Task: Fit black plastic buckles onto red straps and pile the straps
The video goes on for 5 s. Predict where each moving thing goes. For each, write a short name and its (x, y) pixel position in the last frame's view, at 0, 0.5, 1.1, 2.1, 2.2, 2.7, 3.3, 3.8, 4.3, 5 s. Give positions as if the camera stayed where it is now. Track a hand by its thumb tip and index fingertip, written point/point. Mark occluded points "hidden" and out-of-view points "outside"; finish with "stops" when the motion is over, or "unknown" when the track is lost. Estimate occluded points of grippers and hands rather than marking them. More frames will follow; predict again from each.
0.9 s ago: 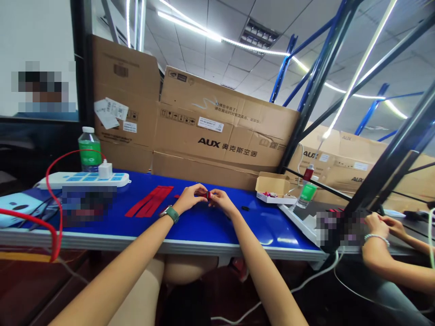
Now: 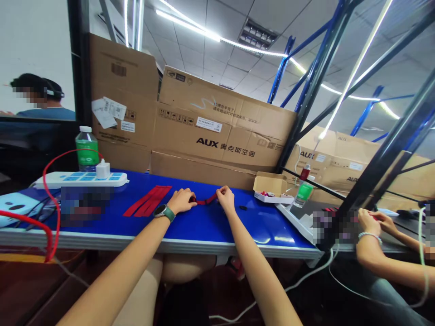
red strap: (205, 201) (201, 192) (200, 193) (202, 191) (202, 190) (203, 191) (201, 193) stops
black plastic buckle: (192, 198) (193, 190) (194, 189) (200, 188) stops
left hand: (196, 204)/(196, 200) (202, 193)/(200, 195) (202, 191)/(200, 190) (200, 191)/(199, 189) (200, 191)/(199, 189) (201, 190)/(200, 189) (201, 194)/(202, 194) (198, 190)/(201, 189) stops
right hand: (218, 190)/(219, 192) (208, 190)/(204, 191) (204, 194)/(203, 198) (206, 193)/(203, 195) (207, 192)/(203, 193) (206, 192)/(206, 194) (206, 195)/(204, 198) (203, 189)/(201, 188) (204, 193)/(201, 192) (208, 193)/(207, 191)

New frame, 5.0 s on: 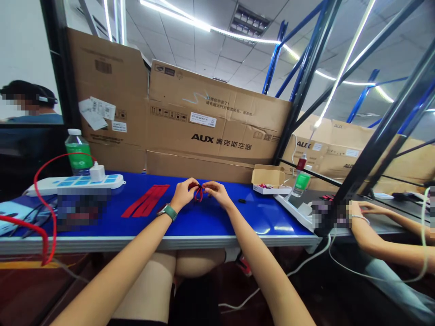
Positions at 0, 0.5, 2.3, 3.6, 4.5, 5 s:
black plastic buckle: (198, 187) (197, 187) (199, 198) (195, 184) hidden hidden
left hand: (197, 187)/(199, 187) (200, 190)/(203, 189) (207, 204)/(206, 201) (205, 190)/(203, 185) stops
right hand: (206, 190)/(205, 187) (215, 180)/(216, 181) (209, 186)/(208, 187) (208, 188)/(201, 177) (204, 188)/(200, 186) (204, 187)/(202, 186)

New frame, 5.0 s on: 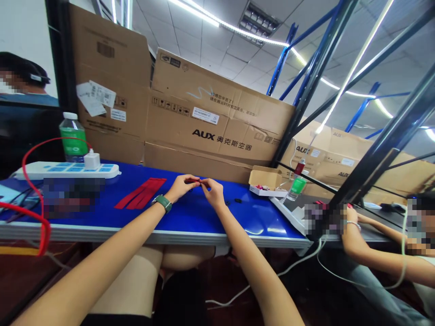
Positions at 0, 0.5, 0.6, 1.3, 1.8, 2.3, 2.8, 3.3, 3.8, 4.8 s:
red strap: (194, 180) (194, 180) (194, 180) (197, 179) (201, 186) (197, 189) (200, 183) (199, 185) (196, 183) (194, 188)
left hand: (201, 185)/(199, 180) (200, 184)/(199, 179) (200, 183)/(198, 177) (199, 180)/(199, 177) (199, 185)/(200, 185) (195, 183)/(197, 185) (200, 185)/(196, 178) (196, 179)/(194, 179) (191, 177)/(192, 177) (177, 185)/(170, 184)
right hand: (202, 183)/(199, 182) (201, 183)/(199, 179) (201, 182)/(201, 177) (204, 181)/(202, 181) (205, 182)/(204, 183) (201, 186)/(201, 183) (206, 181)/(206, 180) (203, 184)/(201, 182) (201, 187)/(200, 183) (196, 193)/(196, 196)

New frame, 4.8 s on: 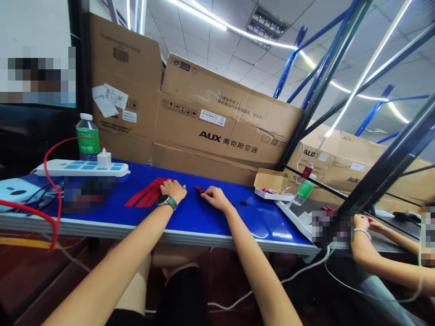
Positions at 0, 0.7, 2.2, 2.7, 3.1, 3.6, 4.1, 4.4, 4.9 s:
red strap: (155, 193) (195, 198) (193, 199) (200, 202) (200, 202) (193, 199) (186, 196) (198, 185) (197, 177)
black plastic buckle: hidden hidden (195, 185) (195, 186) (195, 186) (187, 173) (190, 173) stops
left hand: (183, 185)/(176, 184) (194, 192)/(198, 193) (200, 189)/(198, 184) (201, 191)/(198, 186) (201, 190)/(199, 185) (190, 177)/(189, 172) (195, 174)/(193, 170) (194, 175)/(193, 170) (193, 174)/(193, 176)
right hand: (202, 194)/(202, 197) (213, 196)/(213, 194) (193, 205)/(193, 207) unknown

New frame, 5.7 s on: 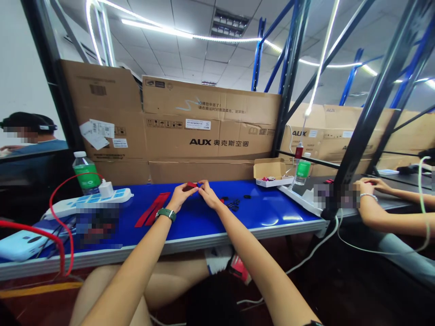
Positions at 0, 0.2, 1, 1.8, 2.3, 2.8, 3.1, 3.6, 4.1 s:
red strap: (192, 186) (193, 186) (197, 191) (200, 191) (200, 191) (198, 193) (198, 189) (199, 189) (190, 188)
left hand: (197, 188)/(196, 184) (199, 190)/(197, 187) (203, 196)/(201, 190) (199, 192)/(197, 186) (201, 193)/(201, 187) (199, 192)/(198, 190) (194, 189)/(193, 186) (194, 187)/(194, 185) (183, 186)/(184, 183)

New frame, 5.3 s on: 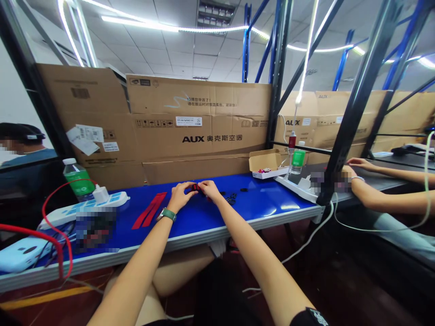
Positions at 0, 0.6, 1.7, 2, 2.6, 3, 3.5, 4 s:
red strap: (194, 187) (196, 189) (204, 200) (205, 201) (204, 201) (204, 199) (199, 195) (198, 191)
black plastic buckle: hidden (232, 195) hidden hidden hidden (218, 178) (211, 182) (206, 184)
left hand: (197, 192)/(196, 185) (198, 192)/(196, 189) (200, 202)/(197, 203) (200, 202)/(195, 203) (202, 203)/(200, 201) (201, 202)/(199, 199) (199, 198)/(200, 200) (197, 193)/(199, 194)
right hand: (198, 184)/(198, 188) (200, 186)/(199, 189) (223, 186)/(225, 181) (229, 188)/(229, 186) (231, 186)/(229, 186) (222, 180)/(217, 174) (213, 182)/(208, 178) (206, 185)/(203, 179)

